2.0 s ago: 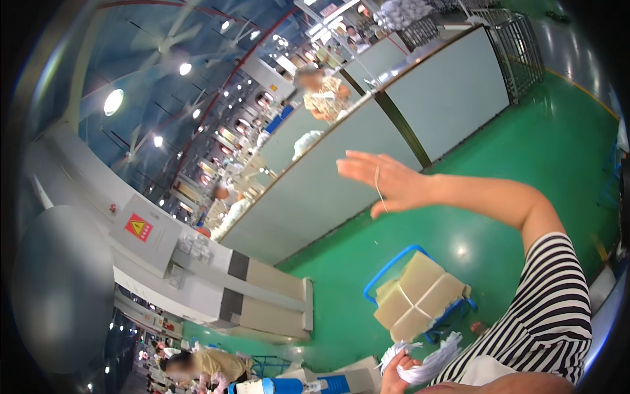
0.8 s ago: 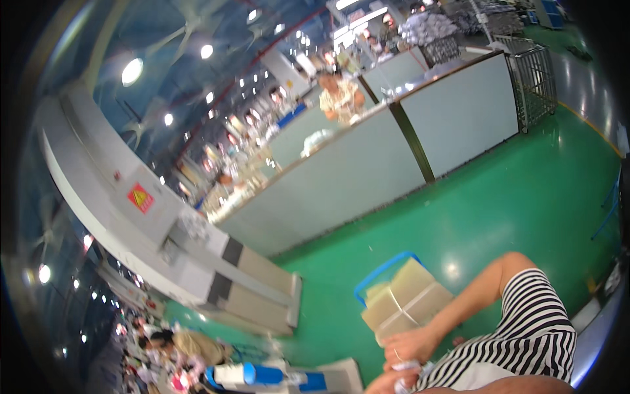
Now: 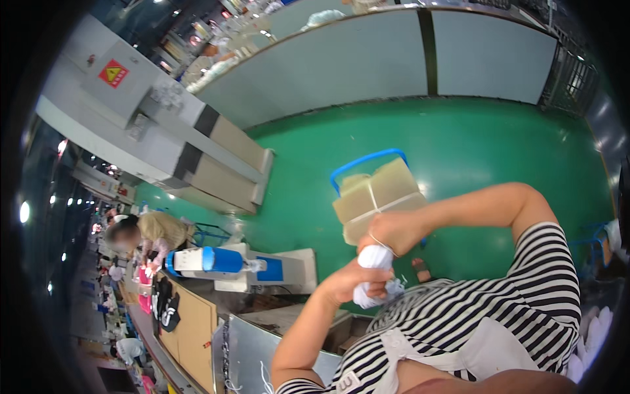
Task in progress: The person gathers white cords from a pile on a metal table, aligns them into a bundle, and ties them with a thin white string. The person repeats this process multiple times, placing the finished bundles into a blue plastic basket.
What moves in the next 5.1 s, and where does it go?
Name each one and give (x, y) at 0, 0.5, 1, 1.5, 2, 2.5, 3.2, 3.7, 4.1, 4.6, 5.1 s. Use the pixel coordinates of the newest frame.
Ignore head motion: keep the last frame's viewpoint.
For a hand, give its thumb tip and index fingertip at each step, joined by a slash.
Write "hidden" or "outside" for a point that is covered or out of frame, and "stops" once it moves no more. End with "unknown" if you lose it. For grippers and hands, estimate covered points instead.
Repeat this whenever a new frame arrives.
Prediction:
bundle of white cords: (373, 271) (369, 265) (382, 239) (401, 221) (392, 262) (390, 234) (351, 258) (348, 237) (362, 269) (363, 256) (356, 238)
thin white elastic string: (377, 239) (371, 227) (379, 205) (381, 201) (385, 215) (378, 230) (369, 251) (347, 228) (357, 240) (372, 256) (372, 245)
left hand: (388, 280)/(386, 277) (381, 277)/(380, 273) (379, 255)/(362, 225) (380, 221)/(384, 214) (387, 245)/(389, 238) (403, 238)/(377, 207) (348, 237)/(341, 227) (352, 239)/(337, 232) (362, 276)/(367, 255) (364, 251)/(369, 245) (356, 227)/(350, 222)
right hand: (386, 263)/(367, 260) (386, 244)/(379, 238) (401, 219)/(394, 210) (408, 219)/(399, 209) (410, 235)/(402, 227) (391, 215)/(381, 214) (397, 272)/(394, 273) (372, 254)/(346, 232) (378, 276)/(359, 250) (382, 276)/(369, 256) (387, 260)/(387, 267)

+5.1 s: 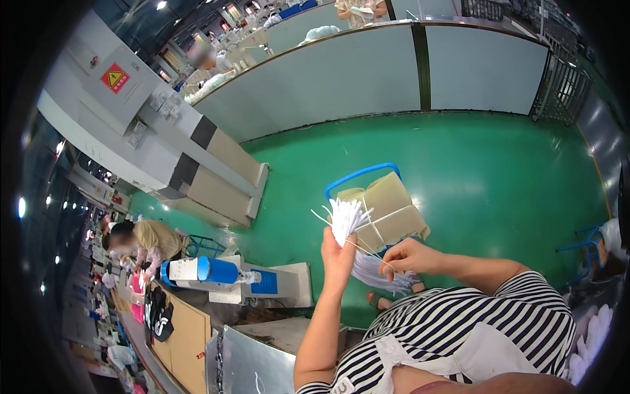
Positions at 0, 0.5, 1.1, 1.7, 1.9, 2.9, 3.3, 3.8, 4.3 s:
bundle of white cords: (352, 246) (336, 223) (389, 269) (356, 286) (343, 273) (358, 283) (352, 280) (345, 285) (332, 278)
thin white elastic string: (368, 253) (357, 247) (361, 234) (369, 280) (360, 282) hidden hidden (357, 272) (351, 282)
left hand: (352, 235)/(347, 231) (343, 229)/(331, 219) (370, 278)/(388, 260) (356, 276)/(358, 275) (353, 272)/(355, 272) (362, 280)/(365, 280) (362, 281)/(365, 282) (339, 272)/(343, 272) (333, 271)/(321, 265)
right hand: (383, 268)/(383, 275) (370, 258)/(366, 243) (377, 235)/(342, 203) (372, 279)/(365, 282) (375, 296)/(371, 308) (369, 274)/(365, 276) (370, 270)/(365, 271) (371, 274)/(370, 279) (363, 303)/(372, 305)

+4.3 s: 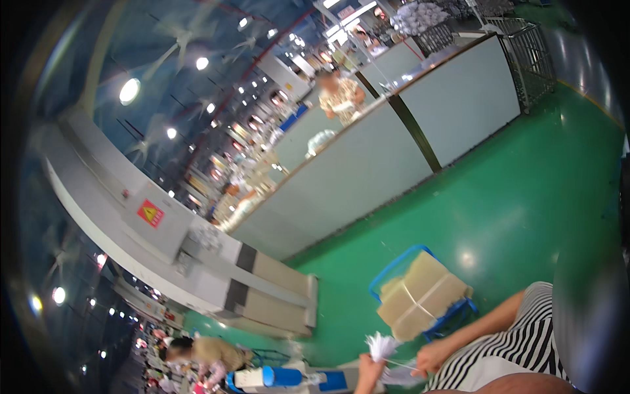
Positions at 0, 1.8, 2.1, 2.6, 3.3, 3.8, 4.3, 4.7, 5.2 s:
bundle of white cords: (386, 364) (424, 376) (432, 358) (419, 344) (387, 335) outside hidden hidden hidden
thin white elastic string: (400, 364) (410, 342) hidden hidden hidden hidden hidden hidden hidden
left hand: (385, 359)/(374, 357) (397, 377)/(411, 356) (413, 360)/(423, 346) (412, 341)/(407, 334) (381, 340)/(377, 335) outside unknown
right hand: (412, 378)/(424, 377) (416, 360)/(402, 356) (412, 330)/(398, 332) (402, 332)/(397, 326) (341, 332)/(331, 362) outside outside outside (312, 264)/(308, 263)

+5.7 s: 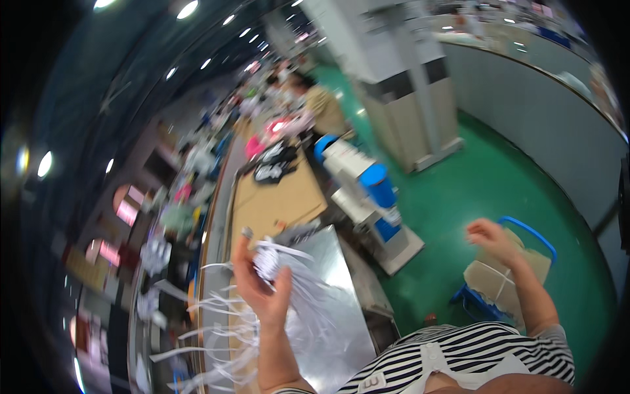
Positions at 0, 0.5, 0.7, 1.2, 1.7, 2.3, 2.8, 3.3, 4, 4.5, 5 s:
bundle of white cords: (285, 295) (531, 261) (540, 281) (508, 278) (518, 284) (520, 299) (521, 269) (495, 261) (480, 228) (474, 231) (482, 335)
left hand: (286, 267)/(242, 236) (507, 256)/(504, 217) (535, 279)/(533, 202) (540, 264)/(550, 236) (555, 253)/(551, 233) (549, 303)/(557, 250) (557, 253)/(560, 235) (546, 156)/(544, 196) (555, 127)/(556, 154) (496, 117)/(489, 124) (498, 335)/(510, 314)
right hand: (474, 237)/(471, 231) (497, 269)/(513, 232) (531, 272)/(540, 244) (494, 314)/(492, 299) (519, 319)/(529, 302) (551, 287)/(543, 273) (508, 319)/(520, 303) (475, 330)/(475, 310) (463, 322)/(471, 294) (460, 328)/(462, 320) (509, 323)/(503, 305)

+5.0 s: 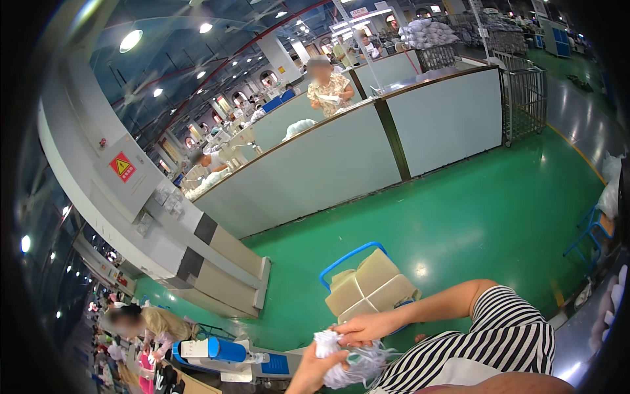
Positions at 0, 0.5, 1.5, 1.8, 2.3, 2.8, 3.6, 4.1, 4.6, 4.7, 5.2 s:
bundle of white cords: (346, 362) (356, 365) (346, 373) (356, 371) (363, 380) (325, 391) (335, 350) (333, 339) (267, 292) (256, 281) (250, 281)
left hand: (345, 354)/(339, 336) (362, 368)/(359, 351) (319, 379)/(315, 369) (351, 360)/(351, 352) outside/(363, 380) (305, 376)/(301, 373) (317, 338)/(311, 335) (309, 318)/(308, 312) (215, 248)/(222, 251) (195, 230)/(203, 235) (183, 212)/(180, 219)
right hand: (343, 341)/(329, 339) (370, 360)/(371, 364) (364, 350)/(367, 356) (349, 358)/(353, 363) (383, 365)/(391, 370) (374, 321)/(378, 326) (339, 269)/(332, 284) (345, 254)/(335, 264) (327, 336)/(312, 323) (331, 345)/(321, 330) (374, 302)/(372, 294)

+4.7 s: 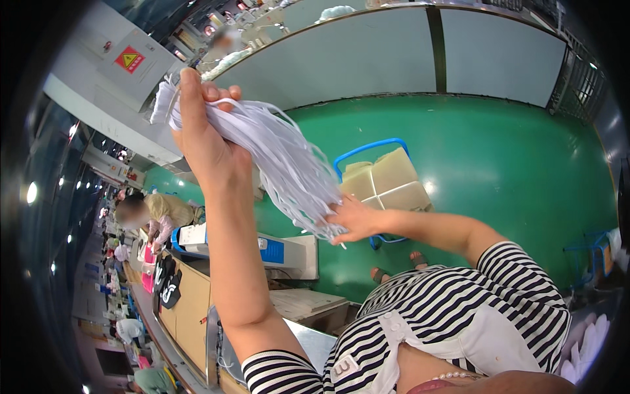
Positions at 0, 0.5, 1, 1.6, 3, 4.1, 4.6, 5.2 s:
bundle of white cords: (266, 153) (258, 150) (278, 153) (182, 313) (320, 238) (310, 241) (262, 233) (265, 218)
left hand: (189, 77)/(201, 85) (180, 62)/(175, 74) (178, 64)/(188, 80) (109, 294)/(114, 290) (251, 220)/(255, 225) (252, 228)/(255, 220) (230, 186)/(223, 182) (172, 171)/(179, 173)
right hand: (337, 242)/(329, 223) (389, 203)/(389, 193) (353, 247)/(336, 227) (428, 251)/(426, 245) (326, 249)/(316, 208) (354, 258)/(341, 251) (374, 202)/(369, 185) (376, 159)/(375, 155)

